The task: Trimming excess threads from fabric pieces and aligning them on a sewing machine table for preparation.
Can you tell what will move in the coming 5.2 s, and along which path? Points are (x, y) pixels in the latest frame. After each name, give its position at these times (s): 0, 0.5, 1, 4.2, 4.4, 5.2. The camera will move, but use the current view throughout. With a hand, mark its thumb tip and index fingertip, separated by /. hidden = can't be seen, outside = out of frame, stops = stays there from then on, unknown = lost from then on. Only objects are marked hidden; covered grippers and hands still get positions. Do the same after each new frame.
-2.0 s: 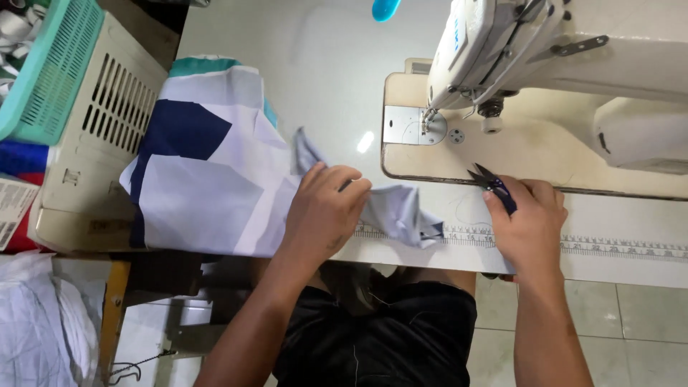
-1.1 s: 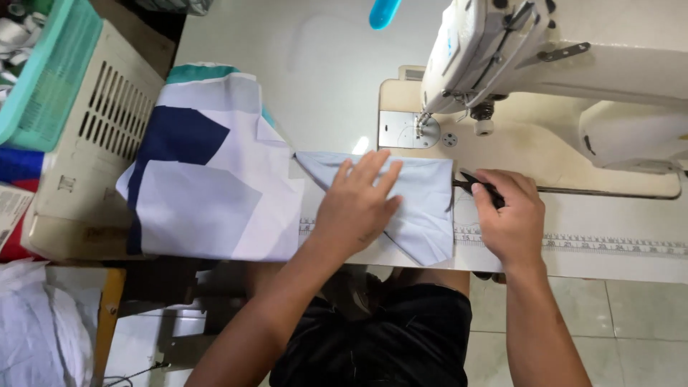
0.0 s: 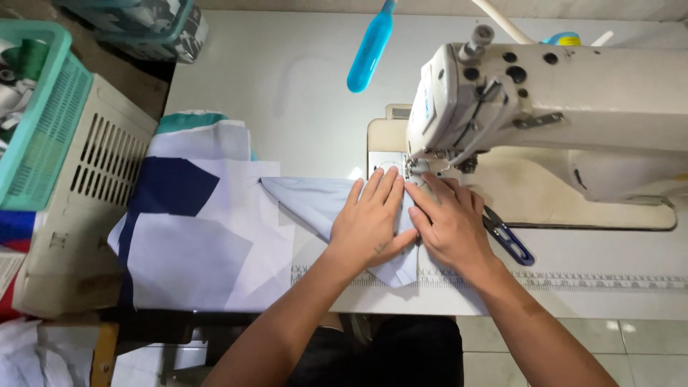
light blue triangular fabric piece: (360, 215) (357, 202) (362, 198) (356, 194) stops
left hand: (415, 232)/(400, 181) (411, 217)/(397, 169) (415, 209)/(394, 157) (410, 185)/(396, 147) (409, 185)/(395, 147) (398, 185)/(397, 161)
right hand: (413, 207)/(407, 182) (413, 207)/(406, 186) (418, 202)/(415, 182) (653, 327)/(634, 292) (573, 300)/(555, 269) (423, 198)/(410, 178)

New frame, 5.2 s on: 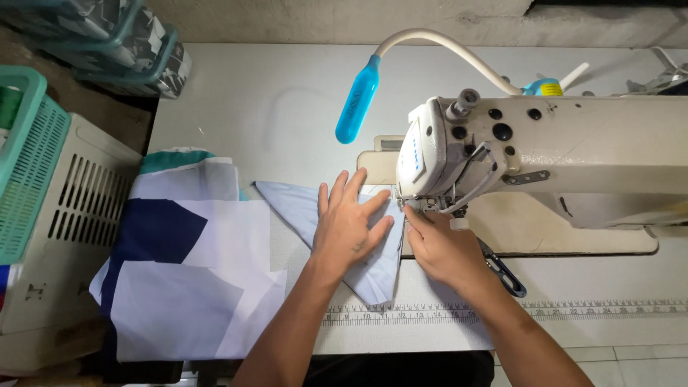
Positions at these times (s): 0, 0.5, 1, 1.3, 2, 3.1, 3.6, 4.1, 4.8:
light blue triangular fabric piece: (349, 226) (348, 227) (353, 236) stops
left hand: (390, 220)/(388, 194) (398, 231)/(391, 205) (405, 233)/(390, 203) (405, 233)/(391, 203) (402, 241)/(395, 206) (391, 275)/(384, 228) stops
right hand: (416, 231)/(401, 209) (416, 213)/(417, 212) (413, 206)/(414, 200) (414, 207)/(413, 199) (405, 260)/(400, 236) (392, 298)/(396, 258) stops

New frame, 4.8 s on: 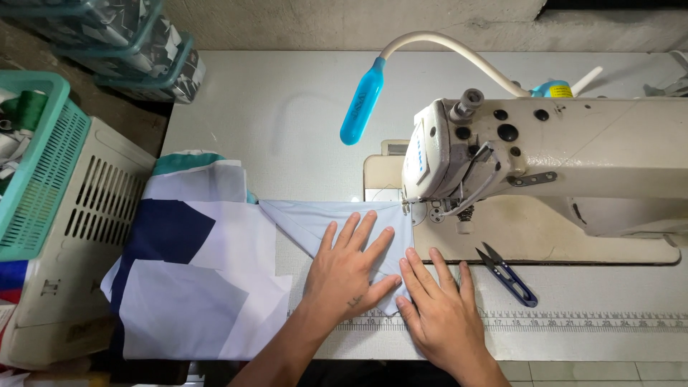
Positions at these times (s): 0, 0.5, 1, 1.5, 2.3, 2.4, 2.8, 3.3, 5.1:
light blue triangular fabric piece: (359, 238) (359, 236) (355, 203) (352, 179) (347, 155) (348, 158) (307, 161) (295, 168) (300, 161)
dark blue thread snips: (509, 276) (509, 276) (509, 276) (509, 276) (509, 276) (509, 276) (504, 272) (374, 239) hidden
left hand: (398, 277)/(390, 230) (398, 274)/(390, 226) (397, 241)/(385, 191) (397, 213)/(384, 164) (393, 177)/(376, 146) (388, 166)/(376, 148) (362, 166)/(364, 144) (347, 172)/(337, 175) (367, 189)/(363, 190)
right hand: (398, 299)/(402, 261) (397, 299)/(403, 261) (398, 279)/(402, 247) (404, 255)/(409, 224) (413, 252)/(418, 225) (426, 258)/(426, 229) (501, 283)/(509, 258) (392, 236)/(390, 225) unknown

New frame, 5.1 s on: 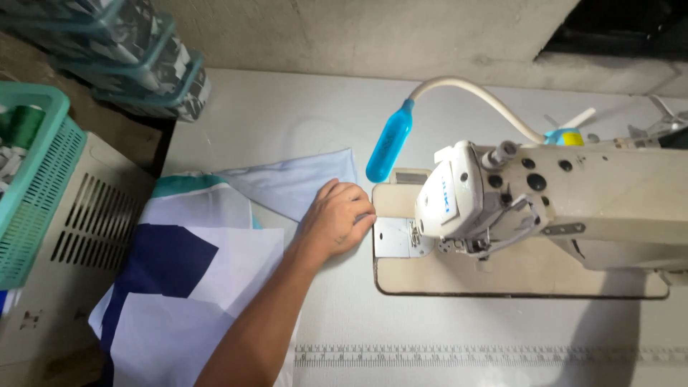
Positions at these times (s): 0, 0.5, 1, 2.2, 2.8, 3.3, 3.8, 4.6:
light blue triangular fabric piece: (310, 188) (297, 174) (297, 174) (293, 169) (301, 171) (303, 172) (304, 173) (261, 145)
dark blue thread snips: hidden hidden (537, 352) (368, 211) (456, 335) (487, 336) (476, 342) (529, 296)
left hand: (376, 218)/(372, 219) (361, 184)/(362, 185) (364, 180)/(366, 181) (368, 182)/(371, 180) (374, 217)/(377, 217) (378, 175)/(380, 169) (330, 202)/(329, 175) (244, 127)/(238, 126)

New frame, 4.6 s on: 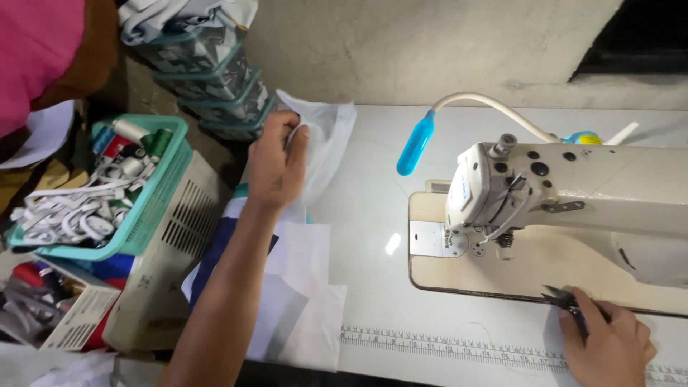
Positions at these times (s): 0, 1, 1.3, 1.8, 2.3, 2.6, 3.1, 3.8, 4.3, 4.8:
light blue triangular fabric piece: (314, 145) (454, 345) (453, 331) (452, 335) outside outside outside (457, 342) (460, 329) (450, 338)
left hand: (303, 131)/(298, 131) (407, 317)/(416, 312) (416, 312)/(414, 281) (416, 310)/(411, 308) outside outside outside (431, 375)/(430, 374) (428, 360)/(433, 348) (412, 370)/(422, 363)
right hand: (563, 315)/(576, 291) (500, 347)/(499, 338) (517, 319)/(524, 300) (488, 337)/(488, 329) outside outside outside outside (483, 359)/(483, 335) outside/(443, 379)

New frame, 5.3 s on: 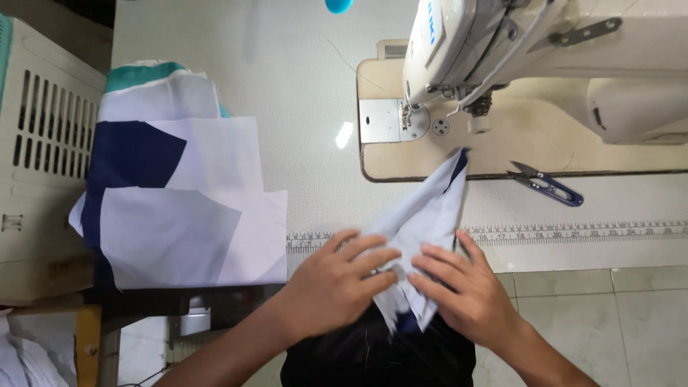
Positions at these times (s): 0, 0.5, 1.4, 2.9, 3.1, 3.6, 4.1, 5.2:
light blue triangular fabric piece: (417, 242) (419, 216) (410, 211) (413, 196) (411, 197) (411, 190) (407, 170) (406, 115)
left hand: (384, 286)/(396, 279) (409, 189)/(415, 185) (399, 167)/(399, 144) (407, 192)/(402, 146) (407, 193)/(401, 145) (410, 189)/(400, 140) (412, 177)/(397, 121) (399, 121)/(387, 71)
right hand: (425, 290)/(411, 279) (467, 194)/(508, 152) (412, 176)/(417, 138) (415, 210)/(413, 160) (414, 209)/(411, 165) (413, 206)/(410, 165) (414, 186)/(412, 147) (397, 217)/(408, 166)

